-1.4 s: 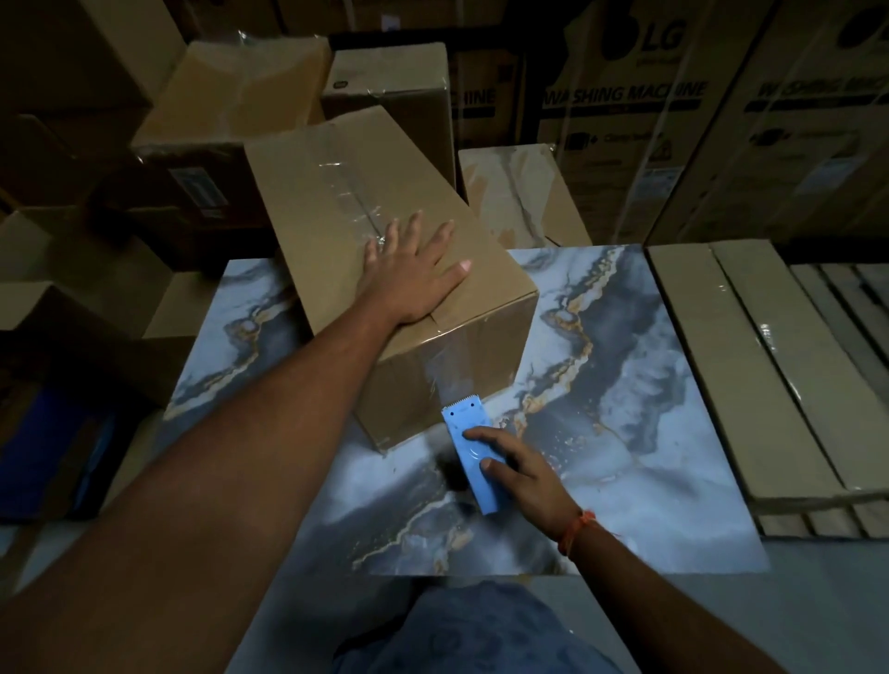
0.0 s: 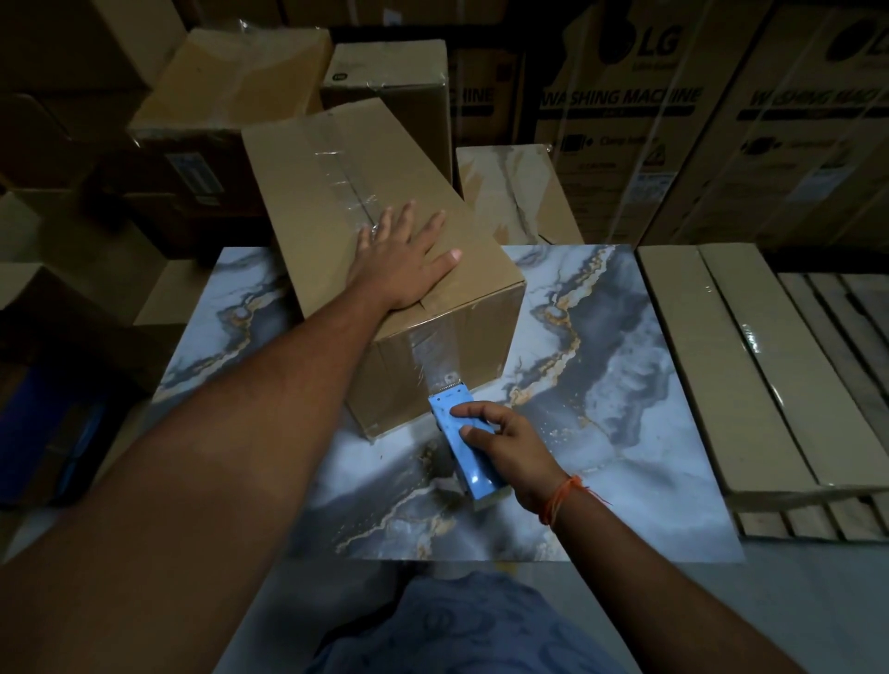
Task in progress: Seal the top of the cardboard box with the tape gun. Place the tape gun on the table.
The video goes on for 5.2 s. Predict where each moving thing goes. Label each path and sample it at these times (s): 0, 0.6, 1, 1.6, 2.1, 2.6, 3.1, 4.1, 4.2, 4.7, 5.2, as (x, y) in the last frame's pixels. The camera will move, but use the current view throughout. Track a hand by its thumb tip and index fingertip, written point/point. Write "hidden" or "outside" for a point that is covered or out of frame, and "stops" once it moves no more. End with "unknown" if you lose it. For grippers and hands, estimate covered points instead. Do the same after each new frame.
blue tape gun with clear tape roll: (468, 443) (466, 443) (466, 440) (463, 435) (495, 455) (524, 437) (551, 431) (538, 442) stops
left hand: (456, 250)/(438, 209) (455, 250)/(438, 210) (455, 251)/(437, 210) (456, 250)/(438, 210) (457, 250)/(439, 210) (456, 250)/(438, 210) (456, 250)/(438, 210) (453, 276)/(465, 226) (454, 275)/(465, 225) (379, 226)/(371, 189) (466, 366)/(480, 357)
right hand: (463, 430)/(452, 415) (462, 428)/(451, 411) (460, 427)/(449, 408) (458, 420)/(449, 403) (497, 450)/(489, 435) (511, 451)/(506, 428) (533, 455)/(518, 429) (382, 373)/(436, 353) (401, 384)/(445, 374) (395, 391)/(435, 362) (519, 490)/(544, 473)

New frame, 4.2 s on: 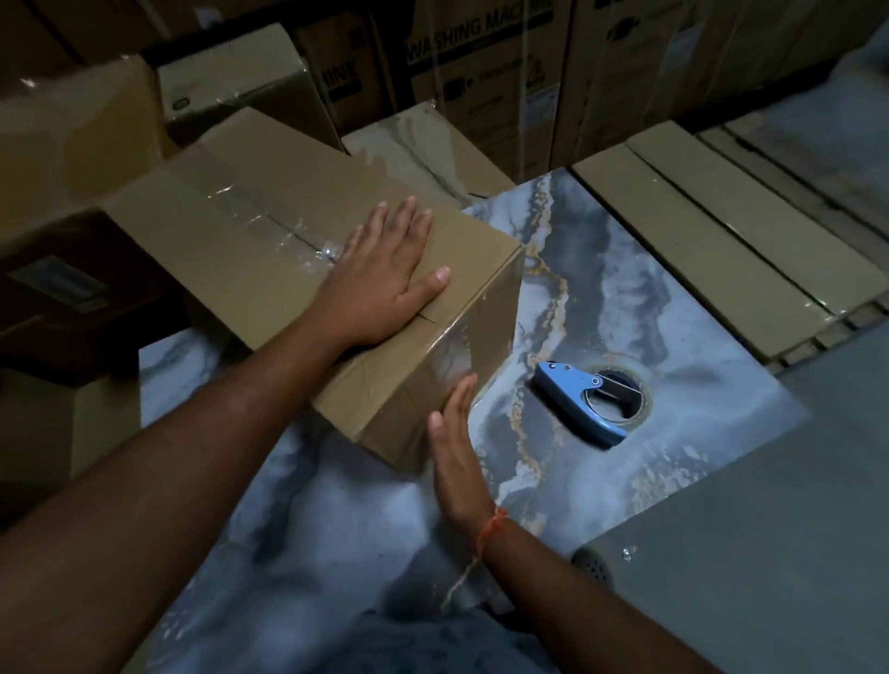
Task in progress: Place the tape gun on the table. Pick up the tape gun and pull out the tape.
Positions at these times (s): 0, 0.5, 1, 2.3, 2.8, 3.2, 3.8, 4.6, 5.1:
blue tape gun with clear tape roll: (593, 400) (593, 400) (587, 397) (605, 321) (615, 338) (614, 348) (625, 361) (635, 353) (640, 344)
left hand: (441, 270)/(424, 210) (328, 252)/(294, 214) (526, 366)/(532, 348) (532, 315)/(529, 277) (574, 314)/(581, 308) (575, 305)/(581, 307) (566, 316)/(576, 315) (596, 292)/(600, 293) (605, 277)/(606, 278)
right hand: (433, 411)/(469, 377) (436, 424)/(460, 371) (593, 455)/(605, 426) (621, 362)/(614, 338) (634, 377)/(634, 347) (621, 382)/(635, 361) (630, 389)/(649, 387) (631, 377)/(666, 384) (635, 366)/(655, 374)

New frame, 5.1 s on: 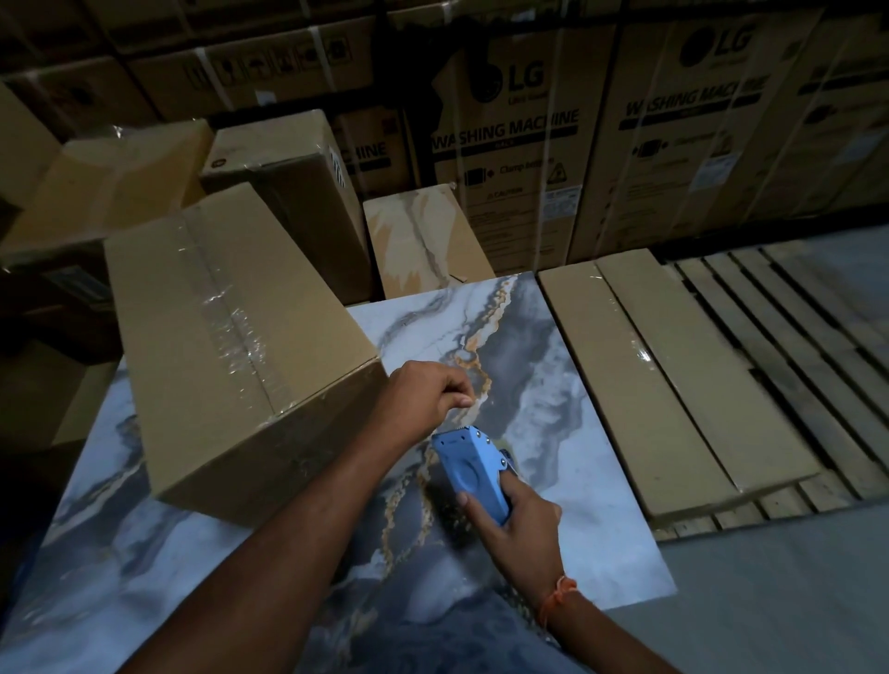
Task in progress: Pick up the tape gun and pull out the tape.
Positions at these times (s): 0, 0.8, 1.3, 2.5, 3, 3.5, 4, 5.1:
blue tape gun with clear tape roll: (474, 472) (475, 480) (464, 456) (447, 482) (440, 482) (437, 484) (426, 488) (413, 487)
left hand: (468, 399)/(469, 400) (456, 388)/(437, 349) (475, 470)/(469, 436) (435, 474)/(440, 467) (424, 478)/(434, 469) (433, 490)/(443, 483) (426, 496)/(443, 491) (403, 529)/(428, 518)
right hand: (465, 492)/(490, 505) (461, 502)/(489, 529) (455, 506)/(454, 480) (468, 451)/(452, 444) (493, 422)/(474, 442) (485, 475)/(472, 450) (482, 485)/(469, 473) (566, 409)/(562, 412)

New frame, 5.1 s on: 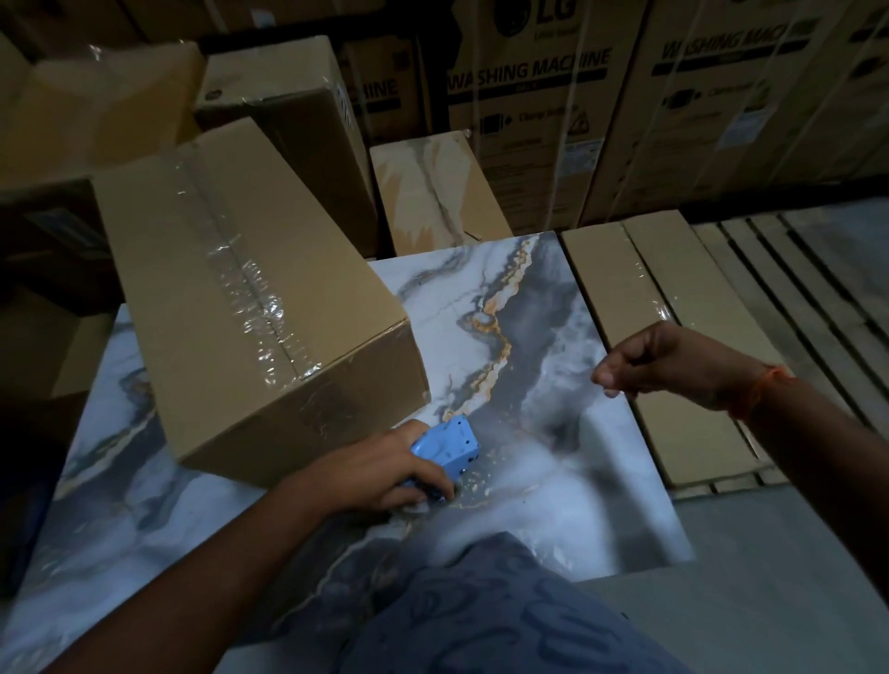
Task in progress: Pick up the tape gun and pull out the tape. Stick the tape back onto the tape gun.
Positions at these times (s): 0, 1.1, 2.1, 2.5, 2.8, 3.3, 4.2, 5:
blue tape gun with clear tape roll: (443, 456) (526, 442) (507, 453) stops
left hand: (431, 496)/(456, 486) (529, 476)/(542, 450) (527, 405)/(526, 407) (517, 406)/(521, 409) (515, 403)/(518, 408) (518, 409)/(508, 413) (508, 426)/(501, 434) (503, 437)/(514, 430)
right hand: (604, 380)/(600, 382) (612, 388)/(600, 361) (572, 418)/(525, 348) (540, 425)/(553, 399) (540, 418)/(539, 416) (529, 423)/(524, 427) (520, 437)/(529, 443) (521, 454)/(519, 440)

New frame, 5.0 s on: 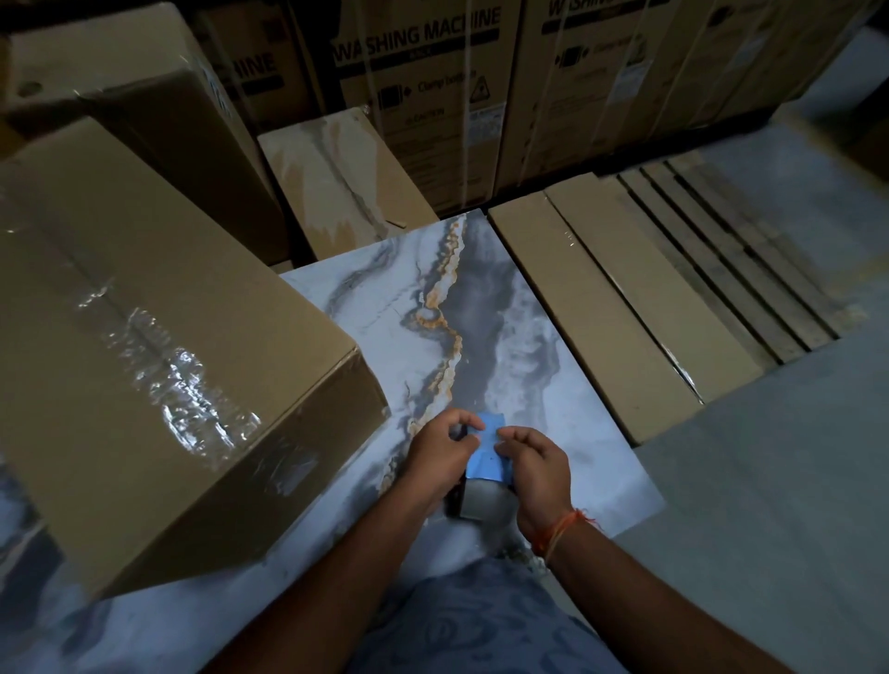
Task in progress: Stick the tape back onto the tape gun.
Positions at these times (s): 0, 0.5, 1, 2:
blue tape gun with clear tape roll: (485, 464) (488, 466) (494, 448) (473, 440)
left hand: (477, 440)/(488, 432) (478, 447)/(489, 438) (484, 446)/(496, 433) (493, 468)/(509, 450)
right hand: (499, 453)/(495, 439) (502, 461)/(496, 447) (505, 458)/(506, 439) (522, 499)/(519, 477)

